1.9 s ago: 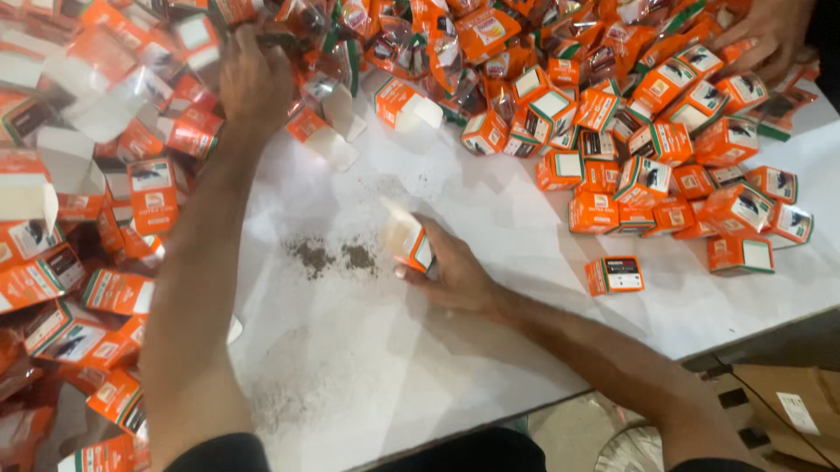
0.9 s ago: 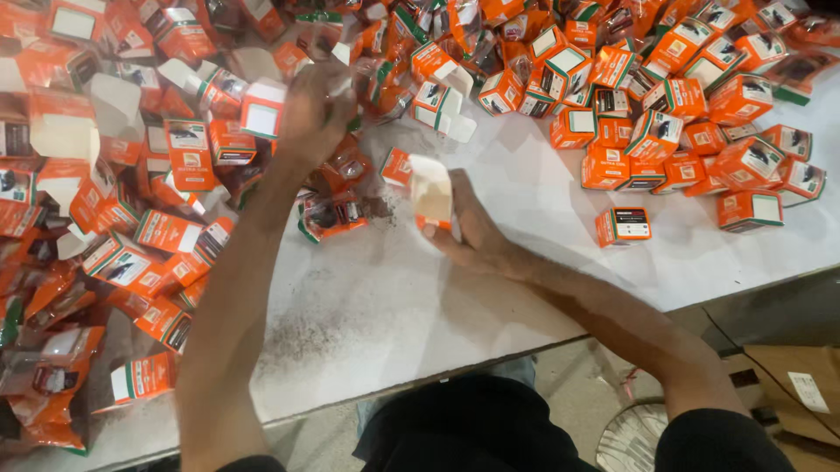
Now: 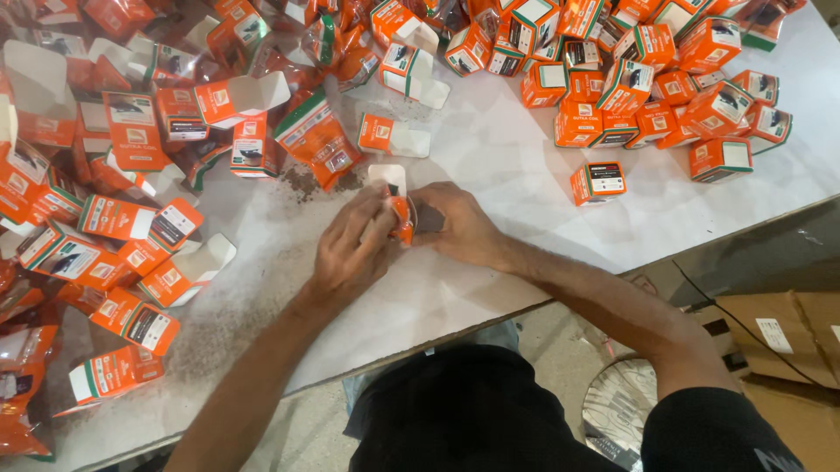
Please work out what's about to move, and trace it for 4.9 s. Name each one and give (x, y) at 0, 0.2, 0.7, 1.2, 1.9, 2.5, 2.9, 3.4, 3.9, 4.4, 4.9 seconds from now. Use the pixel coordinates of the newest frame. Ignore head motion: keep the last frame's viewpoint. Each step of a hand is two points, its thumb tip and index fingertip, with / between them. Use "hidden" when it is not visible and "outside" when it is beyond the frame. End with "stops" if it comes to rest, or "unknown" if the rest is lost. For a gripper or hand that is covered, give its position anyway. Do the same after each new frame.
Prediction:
small orange carton: (394, 203) (400, 212) (393, 212) (398, 213) (409, 215) (505, 77) stops
small orange carton: (387, 135) (387, 135) (387, 135) (387, 135) (387, 135) (387, 135) (416, 170) (394, 209) (392, 195) (391, 200) (379, 202)
orange plastic packet with part: (316, 138) (316, 138) (316, 138) (316, 138) (316, 138) (316, 138) (316, 138) (350, 207) (386, 196) (399, 207) (379, 203)
left hand: (397, 230)/(396, 213) (405, 234)/(391, 214) (388, 208)/(386, 192) (373, 209)/(379, 209) (388, 232)/(391, 219) (370, 167)/(379, 118) (358, 201)/(379, 160) (360, 218)/(347, 203) (396, 210)/(401, 194) (387, 197)/(386, 187) (375, 205)/(380, 203)
right hand: (409, 246)/(406, 200) (410, 244)/(402, 200) (405, 246)/(400, 201) (407, 244)/(387, 206) (402, 242)/(405, 204) (443, 172)/(460, 145) (412, 207)/(424, 159) (405, 233)/(401, 187) (403, 231)/(398, 187) (404, 233)/(400, 180) (406, 234)/(389, 191)

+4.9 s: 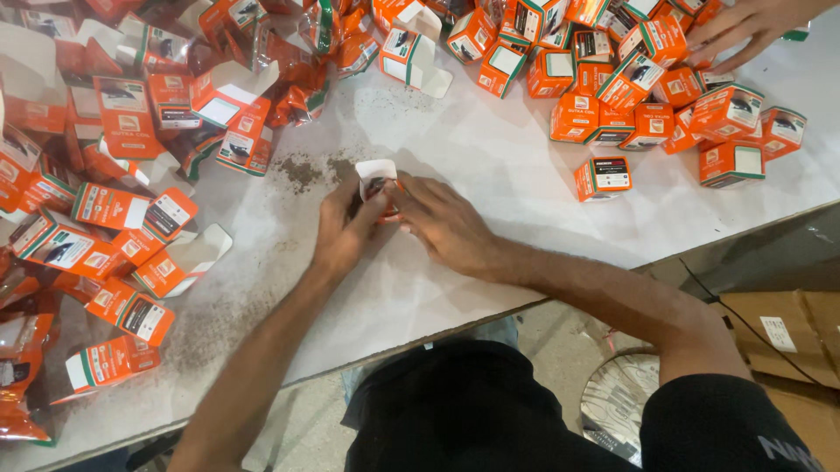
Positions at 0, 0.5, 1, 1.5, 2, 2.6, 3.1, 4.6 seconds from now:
small orange carton: (379, 193) (392, 201) (397, 201) (494, 96) stops
small orange carton: (228, 93) (228, 93) (228, 93) (238, 91) (399, 161) (398, 192) (393, 186) (394, 199)
orange plastic packet with part: (299, 101) (299, 101) (299, 101) (299, 101) (291, 94) (378, 199) (398, 194) hidden
left hand: (376, 195)/(381, 193) (389, 204)/(389, 177) (395, 227)/(390, 212) (233, 108)/(196, 48) (309, 132)/(316, 74) (375, 206)/(366, 193) (399, 195)/(398, 178) (390, 211)/(389, 188)
right hand: (406, 226)/(390, 181) (408, 220)/(407, 191) (406, 221)/(404, 181) (420, 185)/(432, 125) (409, 192)/(416, 144) (400, 223)/(398, 181) (403, 224)/(400, 180) (408, 216)/(413, 182)

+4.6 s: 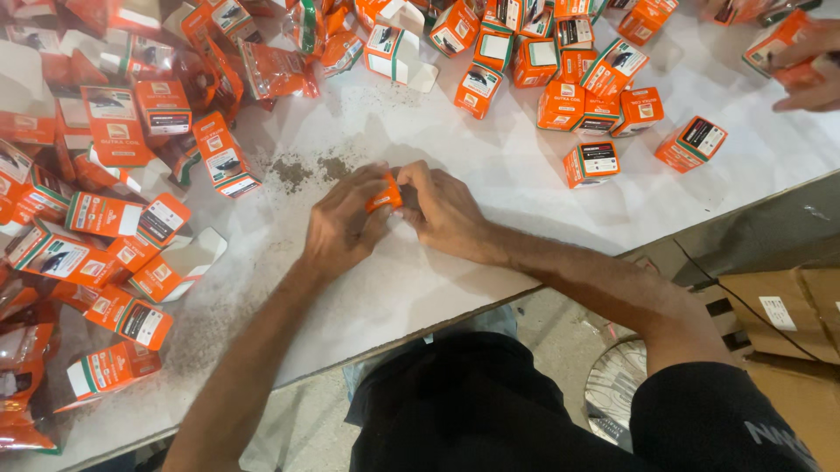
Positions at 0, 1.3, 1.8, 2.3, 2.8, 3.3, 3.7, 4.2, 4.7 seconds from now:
small orange carton: (385, 195) (519, 92) stops
small orange carton: (226, 155) (226, 155) (347, 208) (373, 180) (372, 190) (367, 188) (368, 191) (375, 194) (408, 132)
orange plastic packet with part: (277, 71) (268, 57) (334, 143) (321, 219) (376, 200) (371, 195) hidden hidden hidden
left hand: (382, 208)/(379, 185) (286, 74)/(288, 42) (347, 153)/(332, 134) (341, 228)/(315, 228) (372, 202)/(368, 192) (363, 177)/(369, 163) (366, 185)/(369, 178) (372, 208)/(369, 191) (362, 188)/(363, 161)
right hand: (401, 213)/(403, 179) (381, 211)/(383, 137) (342, 232)/(344, 169) (391, 211)/(376, 165) (396, 221)/(380, 171) (394, 216)/(379, 175) (393, 218)/(376, 187) (392, 214)/(386, 166) (417, 154)/(411, 135)

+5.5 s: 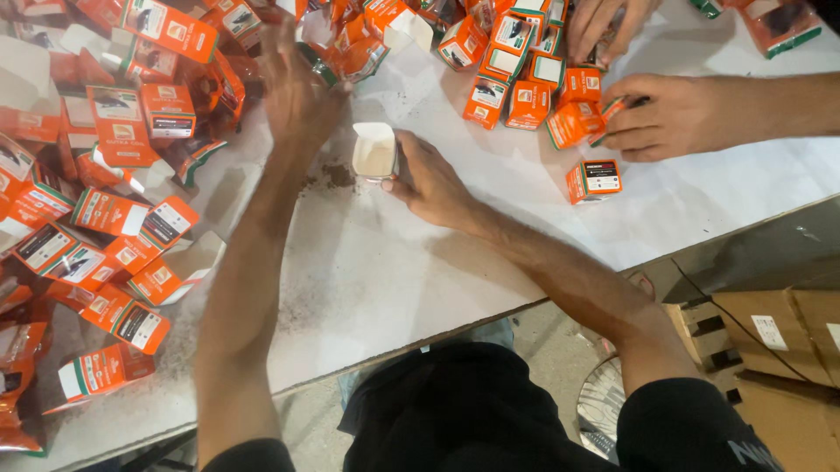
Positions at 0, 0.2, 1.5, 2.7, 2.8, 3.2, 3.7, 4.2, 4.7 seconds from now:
small orange carton: (375, 155) (380, 156) (360, 184) (374, 202) (377, 205) (366, 192) (362, 195) (363, 200) (371, 198)
orange plastic packet with part: (318, 66) (341, 92) (363, 196) hidden hidden hidden (365, 199) hidden hidden
left hand: (336, 64)/(299, 17) (349, 84)/(339, 68) (351, 192)/(359, 177) (368, 216)/(371, 198) (366, 219)/(374, 200) (362, 219)/(360, 187) (341, 187)/(345, 187) (354, 190)/(357, 190) (365, 217)/(363, 198)
right hand: (384, 181)/(393, 129) (391, 187)/(389, 137) (384, 212)/(367, 180) (387, 212)/(378, 185) (388, 212)/(376, 193) (377, 215)/(374, 184) (375, 223)/(379, 181) (377, 224)/(371, 191) (379, 220)/(390, 190)

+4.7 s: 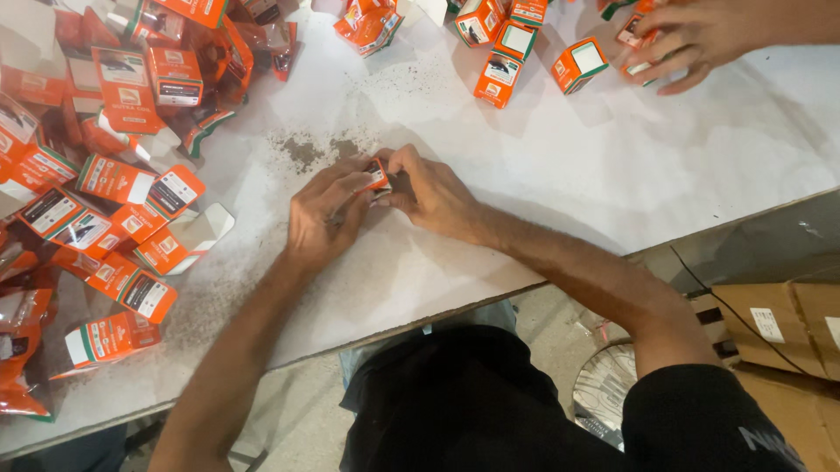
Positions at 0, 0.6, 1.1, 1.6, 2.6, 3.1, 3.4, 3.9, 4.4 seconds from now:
small orange carton: (377, 177) (408, 138) (469, 100) (469, 100) hidden hidden hidden hidden hidden
small orange carton: (176, 76) (176, 76) (306, 104) (380, 158) (387, 156) (385, 159) (383, 156) (381, 155) (376, 161)
orange plastic packet with part: hidden hidden hidden (260, 148) (390, 167) (383, 169) (385, 164) (388, 168) hidden
left hand: (370, 195)/(369, 176) (346, 202)/(343, 170) (317, 133)/(303, 99) (269, 161)/(242, 119) (393, 171)/(384, 161) (406, 194)/(374, 154) (393, 187)/(379, 163) (384, 163)/(363, 136) (386, 166)/(377, 159)
right hand: (384, 200)/(397, 169) (409, 164)/(402, 113) (390, 168)/(367, 144) (380, 189)/(382, 135) (392, 205)/(389, 159) (392, 195)/(386, 158) (393, 199)/(387, 154) (389, 195)/(385, 154) (399, 200)/(388, 151)

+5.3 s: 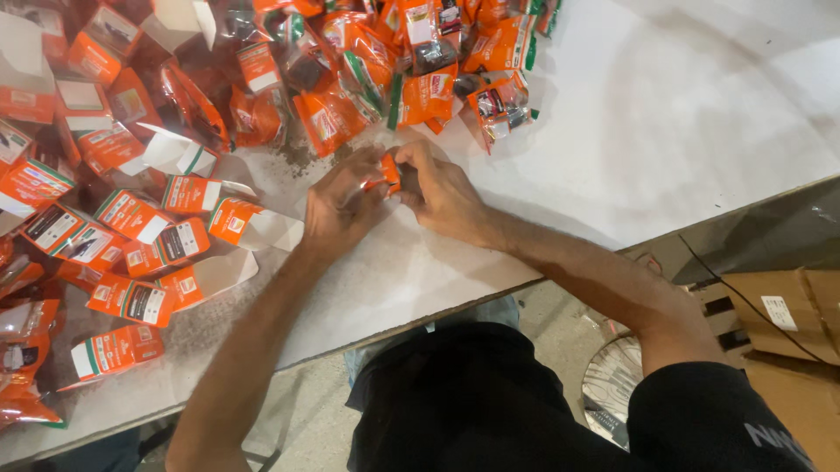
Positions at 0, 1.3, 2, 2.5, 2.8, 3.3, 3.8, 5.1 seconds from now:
small orange carton: (386, 173) (611, 155) stops
small orange carton: (249, 226) (256, 233) (400, 207) (409, 224) (389, 206) (382, 210) (383, 216) (409, 228)
orange plastic packet with part: (328, 121) (328, 121) (320, 140) (383, 225) (387, 220) (382, 217) (383, 222) hidden
left hand: (384, 189)/(377, 172) (285, 233)/(248, 199) (344, 140)/(335, 104) (385, 248)/(388, 233) (402, 237)/(393, 208) (380, 209)/(355, 182) (361, 218)/(383, 211) (393, 256)/(402, 238)
right hand: (397, 197)/(401, 157) (373, 273)/(368, 203) (403, 234)/(409, 183) (405, 247)/(401, 202) (403, 249)/(402, 200) (400, 247)/(402, 193) (409, 247)/(392, 209) (407, 240)/(403, 207)

